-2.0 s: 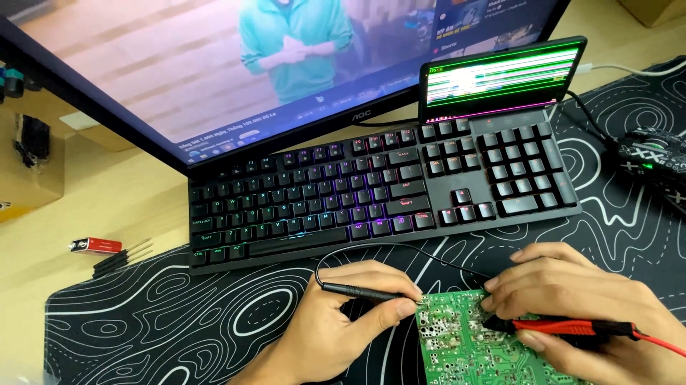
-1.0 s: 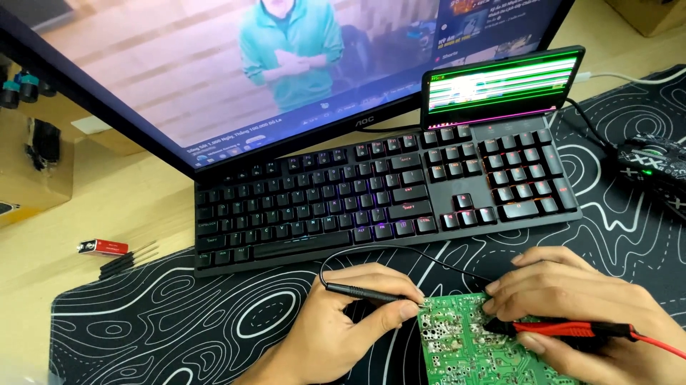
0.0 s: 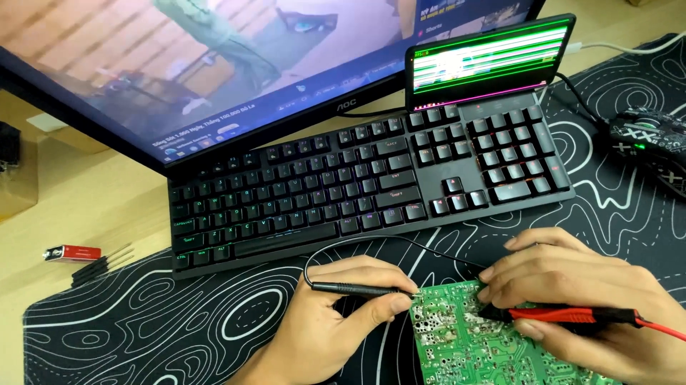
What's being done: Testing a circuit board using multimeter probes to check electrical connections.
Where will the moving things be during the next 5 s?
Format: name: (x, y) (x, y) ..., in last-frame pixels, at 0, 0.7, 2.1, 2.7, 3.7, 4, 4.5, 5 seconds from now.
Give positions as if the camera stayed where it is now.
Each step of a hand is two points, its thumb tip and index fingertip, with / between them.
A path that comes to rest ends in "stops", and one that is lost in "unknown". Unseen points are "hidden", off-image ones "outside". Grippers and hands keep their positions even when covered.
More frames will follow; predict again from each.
green circuit board: (491, 344) (492, 345) (493, 348) (499, 340) (498, 343) (491, 343) (489, 338) (504, 360)

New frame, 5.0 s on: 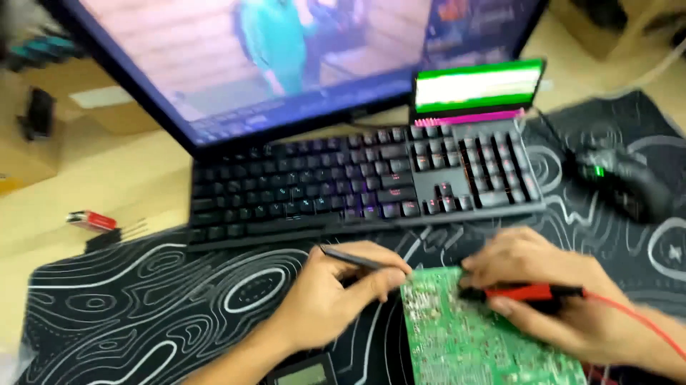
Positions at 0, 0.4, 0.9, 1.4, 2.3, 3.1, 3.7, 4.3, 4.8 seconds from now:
green circuit board: (480, 332) (470, 315) (478, 315) (480, 315) (479, 318) (467, 315) stops

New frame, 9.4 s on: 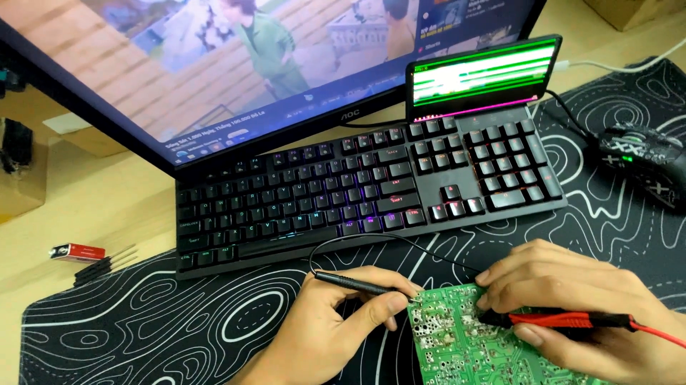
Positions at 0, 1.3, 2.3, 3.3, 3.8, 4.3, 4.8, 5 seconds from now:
black multimeter probe: (355, 283) (356, 285) (355, 281) (364, 314) (345, 286) (347, 289) (333, 273) (340, 289)
red multimeter probe: (554, 319) (552, 317) (557, 316) (570, 325) (544, 312) (541, 312) (501, 280) (503, 283)
green circuit board: (488, 345) (485, 342) (490, 347) (499, 344) (489, 340) (490, 343) (463, 319) (463, 318)
left hand: (403, 296)/(417, 297) (402, 295)/(419, 294) (401, 295)/(417, 294) (425, 329)/(429, 328) (393, 301)/(404, 301) (397, 303)/(406, 303) (380, 288)/(384, 287) (387, 299)/(388, 290)
right hand: (517, 329)/(489, 312) (518, 329)/(489, 312) (521, 327)/(491, 310) (528, 337)/(499, 319) (504, 319)/(481, 299) (503, 321)/(479, 301) (467, 292)/(447, 275) (468, 294)/(450, 276)

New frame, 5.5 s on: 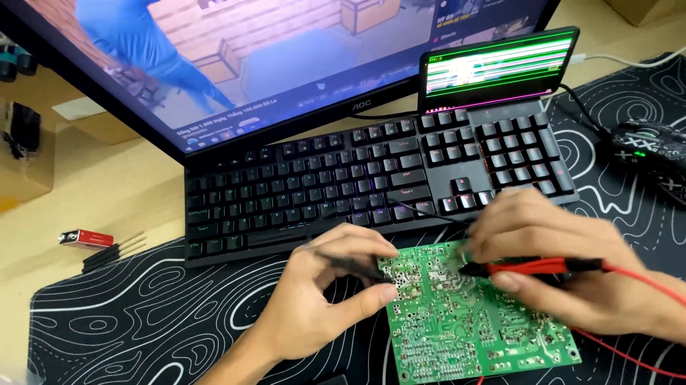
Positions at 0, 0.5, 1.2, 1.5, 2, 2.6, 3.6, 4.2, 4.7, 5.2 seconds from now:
black multimeter probe: (354, 266) (358, 241) (359, 237) (360, 237) (361, 235) stops
red multimeter probe: (532, 266) (555, 301) (561, 325) (557, 328) (551, 314) (550, 325) stops
left hand: (394, 291)/(397, 261) (390, 276)/(393, 254) (387, 268)/(394, 251) (388, 268)/(400, 252) (390, 266)/(401, 251) (386, 267)/(400, 252) (393, 273)/(400, 252) stops
right hand: (497, 284)/(472, 263) (513, 312)/(507, 309) (526, 327)/(513, 327) (521, 327)/(505, 328) (514, 308)/(476, 302) (516, 316)/(474, 311) (494, 334)/(477, 319) (498, 333)/(472, 310) stops

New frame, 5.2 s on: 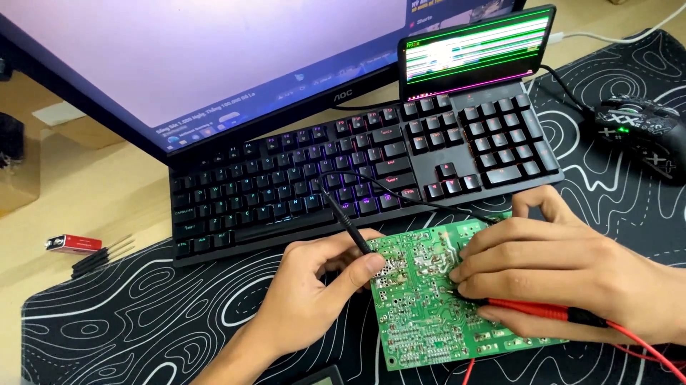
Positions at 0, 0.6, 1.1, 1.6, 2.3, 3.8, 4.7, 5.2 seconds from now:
left hand: (378, 262)/(385, 243) (381, 263)/(388, 243) (381, 263)/(386, 243) (382, 266)/(386, 243) (383, 265)/(384, 243) (389, 268)/(373, 276) (391, 269)/(364, 285) (390, 269)/(376, 275)

